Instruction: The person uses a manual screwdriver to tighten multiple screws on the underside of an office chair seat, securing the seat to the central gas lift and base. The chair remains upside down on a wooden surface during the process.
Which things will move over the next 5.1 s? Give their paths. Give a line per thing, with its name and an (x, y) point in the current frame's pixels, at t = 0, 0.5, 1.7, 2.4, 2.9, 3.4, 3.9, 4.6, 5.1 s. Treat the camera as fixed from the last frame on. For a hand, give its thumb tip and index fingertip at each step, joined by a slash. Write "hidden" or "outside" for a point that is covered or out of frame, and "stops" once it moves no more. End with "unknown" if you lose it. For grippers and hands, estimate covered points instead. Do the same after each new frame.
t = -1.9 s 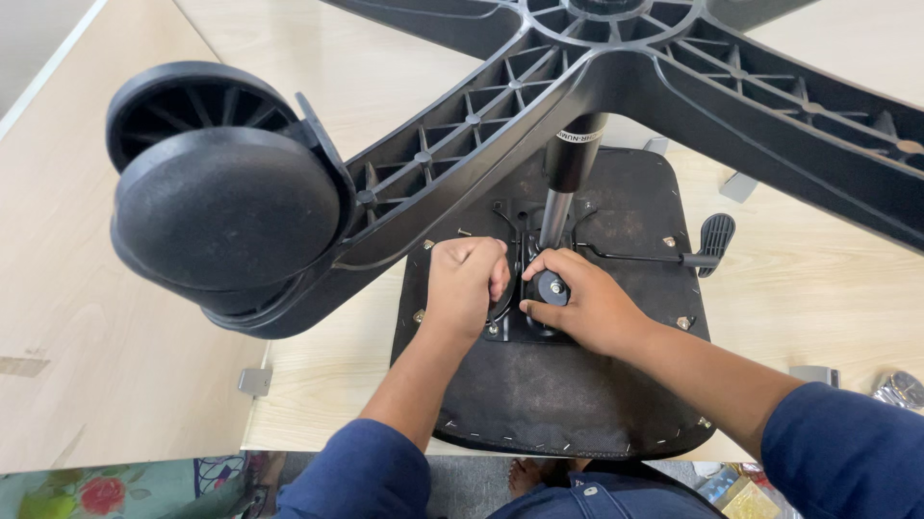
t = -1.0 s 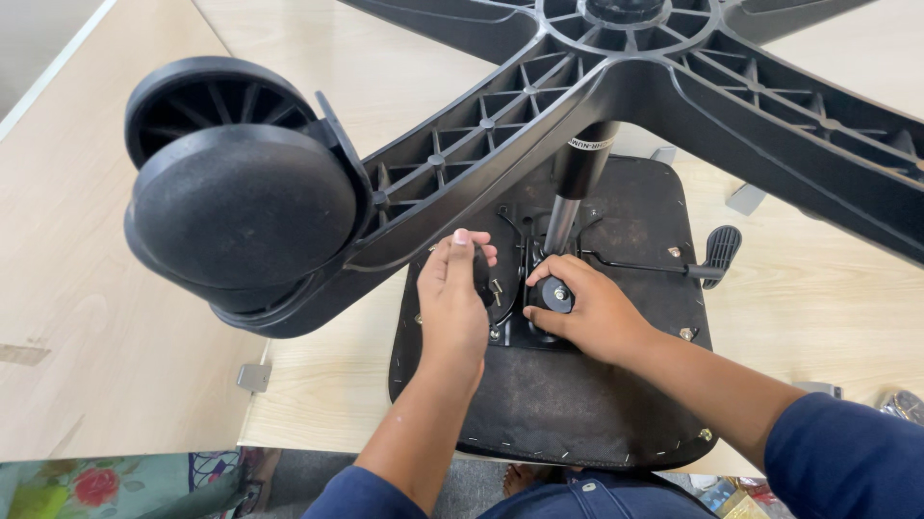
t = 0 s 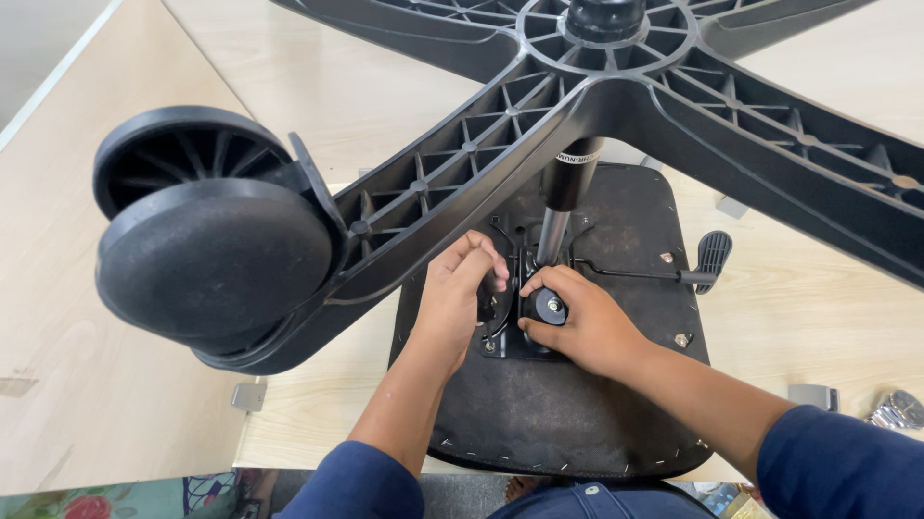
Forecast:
black-handled screwdriver: (487, 293) (501, 281) (474, 300) (494, 297) (501, 294) (496, 301) (477, 295) (487, 284) (495, 288)
left hand: (488, 250)/(495, 260) (484, 248)/(511, 276) (462, 247)/(483, 287) (478, 242)/(498, 290) (501, 237)/(515, 296) (446, 230)/(492, 269) (451, 240)/(489, 273) (473, 265)/(479, 258) (478, 277)/(481, 277)
right hand: (525, 330)/(529, 297) (526, 331)/(527, 295) (524, 331)/(526, 294) (526, 333)/(528, 292) (522, 324)/(518, 277) (502, 325)/(474, 279) (481, 318)/(466, 275) (461, 297)/(474, 280) (478, 313)/(471, 300)

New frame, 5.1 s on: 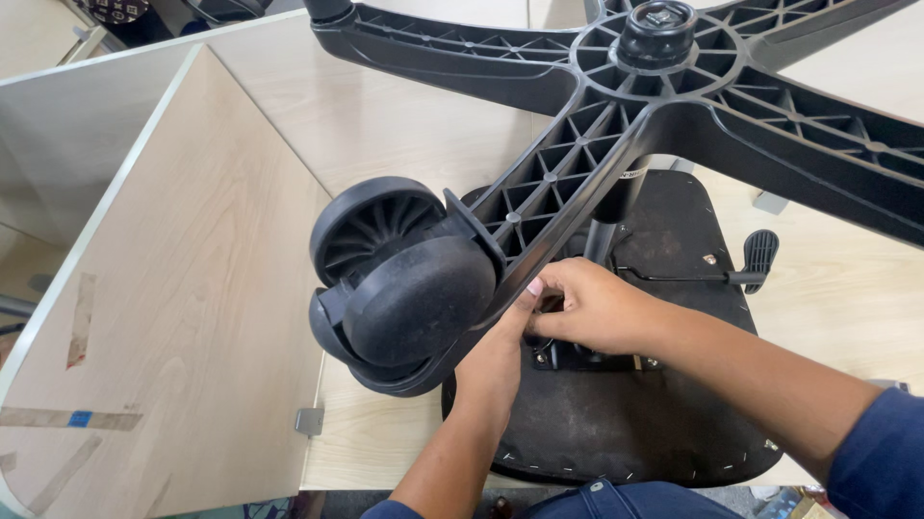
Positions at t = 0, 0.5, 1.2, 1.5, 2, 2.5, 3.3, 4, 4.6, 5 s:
black-handled screwdriver: (546, 301) (549, 326) (557, 260) (550, 269) (539, 285) (526, 301) (548, 299) (531, 305) (554, 303) (551, 299)
left hand: (531, 292)/(530, 292) (507, 301)/(526, 322) (518, 350)/(507, 335) (519, 345)/(508, 329) (526, 346)/(514, 323) (526, 339)/(520, 332) (540, 247)/(542, 290) (547, 264)/(533, 297) (547, 271)/(562, 285) (540, 278)/(556, 298)
right hand: (531, 326)/(521, 314) (546, 333)/(533, 315) (557, 252)/(552, 231) (550, 271)/(540, 245) (542, 295)/(523, 263) (531, 319)/(534, 290) (553, 349)/(554, 312) (542, 354)/(576, 339) (549, 335)/(562, 325) (547, 333)/(563, 330)

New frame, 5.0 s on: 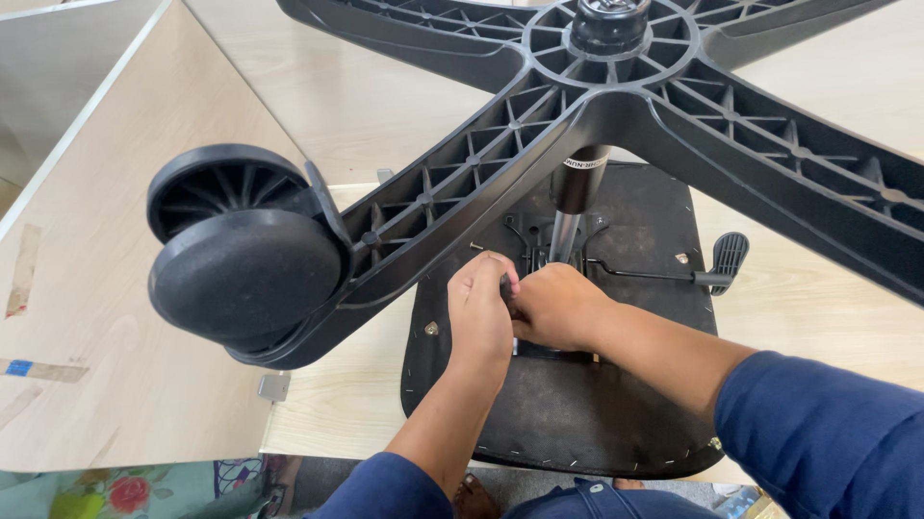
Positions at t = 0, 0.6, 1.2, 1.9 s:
black-handled screwdriver: (507, 293) (494, 310) stops
left hand: (498, 270)/(512, 291) (501, 281)/(504, 306) (494, 260)/(498, 270) (502, 273)/(501, 301)
right hand: (510, 327)/(528, 325) (496, 337)/(528, 327) stops

